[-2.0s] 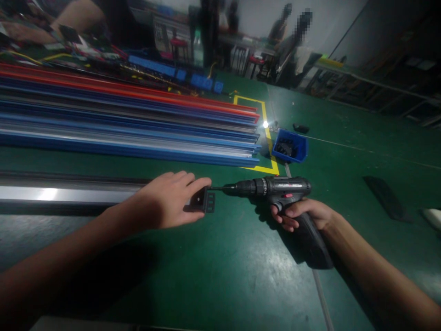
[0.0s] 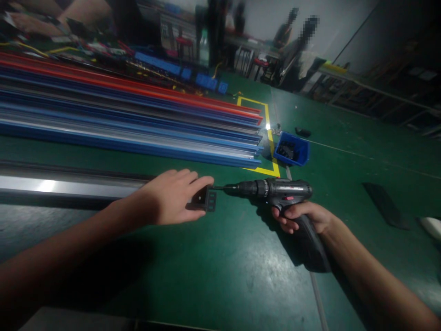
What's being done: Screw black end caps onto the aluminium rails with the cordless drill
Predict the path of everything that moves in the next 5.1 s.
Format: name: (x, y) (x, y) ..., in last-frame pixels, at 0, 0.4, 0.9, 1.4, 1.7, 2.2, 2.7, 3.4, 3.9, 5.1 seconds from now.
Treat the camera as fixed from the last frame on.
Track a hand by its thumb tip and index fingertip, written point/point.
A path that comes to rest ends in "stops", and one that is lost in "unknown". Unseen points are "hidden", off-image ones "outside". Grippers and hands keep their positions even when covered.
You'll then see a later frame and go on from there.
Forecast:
black and silver aluminium rail with end cap: (92, 188) (90, 189) (90, 189) (89, 189) (92, 188) (93, 188) (92, 188) (86, 189) (78, 189) (25, 186)
left hand: (202, 209)/(210, 184) (202, 209)/(210, 184) (202, 209)/(210, 184) (202, 209)/(210, 184) (202, 209)/(209, 184) (202, 209)/(210, 184) (202, 209)/(210, 184) (203, 209)/(211, 183) (202, 211)/(200, 189) (205, 206)/(202, 183)

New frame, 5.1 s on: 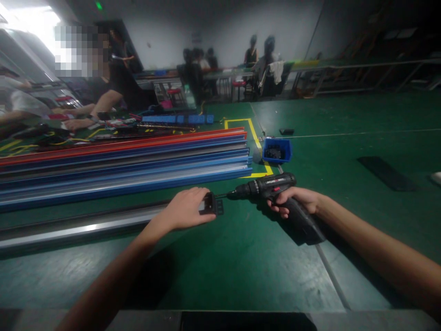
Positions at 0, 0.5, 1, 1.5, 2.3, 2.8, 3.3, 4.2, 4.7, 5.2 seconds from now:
black and silver aluminium rail with end cap: (107, 224) (85, 231) (90, 228) (97, 223) (100, 224) (97, 227) (103, 224) (102, 225) (104, 225) (106, 224)

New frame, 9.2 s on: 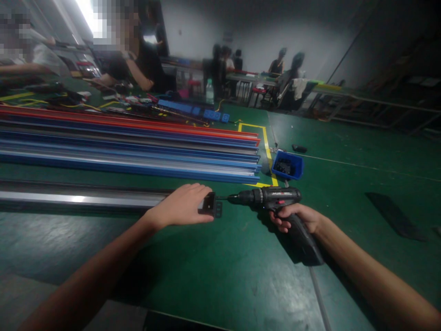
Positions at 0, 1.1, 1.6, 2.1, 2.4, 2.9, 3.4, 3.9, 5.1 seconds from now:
black cordless drill: (280, 202) (281, 201) (281, 202) (281, 201) (281, 202) (280, 202) (286, 199) (301, 217) (292, 222)
black and silver aluminium rail with end cap: (99, 200) (101, 200) (99, 201) (102, 201) (98, 201) (93, 202) (85, 201) (82, 200) (95, 201)
left hand: (213, 218)/(211, 196) (212, 225)/(216, 209) (214, 222)/(214, 210) (213, 222)/(215, 210) (213, 222)/(215, 209) (211, 224)/(219, 204) stops
right hand: (282, 217)/(274, 218) (280, 217)/(272, 216) (280, 217)/(272, 217) (279, 217)/(274, 217) (280, 216)/(275, 217) (280, 216)/(270, 216) (286, 213)/(274, 212) (302, 237)/(287, 233) (294, 244)/(279, 241)

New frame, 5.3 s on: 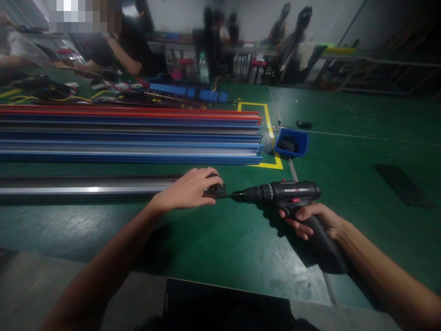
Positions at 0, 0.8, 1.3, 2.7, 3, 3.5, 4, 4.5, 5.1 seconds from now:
black cordless drill: (295, 197) (294, 197) (294, 198) (292, 199) (293, 199) (294, 199) (326, 206) (356, 241) (350, 218)
black and silver aluminium rail with end cap: (103, 189) (106, 189) (110, 189) (122, 187) (122, 186) (113, 187) (72, 191) (64, 194) (66, 192)
left hand: (215, 202)/(221, 187) (216, 202)/(221, 187) (215, 201)/(221, 187) (215, 202)/(220, 188) (215, 201)/(220, 188) (216, 202)/(220, 189) (215, 203)/(220, 187) (186, 203)/(192, 176) unknown
right hand: (298, 218)/(283, 214) (297, 217)/(282, 214) (296, 218)/(278, 216) (293, 215)/(283, 217) (293, 216)/(284, 219) (294, 218)/(281, 219) (321, 228)/(300, 220) (371, 250)/(353, 222) (365, 220)/(350, 205)

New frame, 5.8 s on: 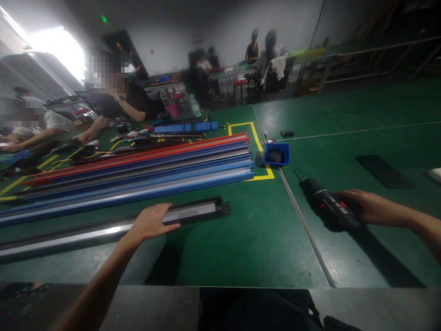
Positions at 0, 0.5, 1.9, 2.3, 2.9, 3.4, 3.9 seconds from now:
black and silver aluminium rail with end cap: (116, 230) (128, 230) (137, 230) (131, 230) (128, 242) (130, 241) (133, 239)
left hand: (178, 222)/(172, 207) (205, 221)/(195, 203) (131, 241)/(131, 232) (117, 240)/(114, 246) (115, 246)/(110, 252) stops

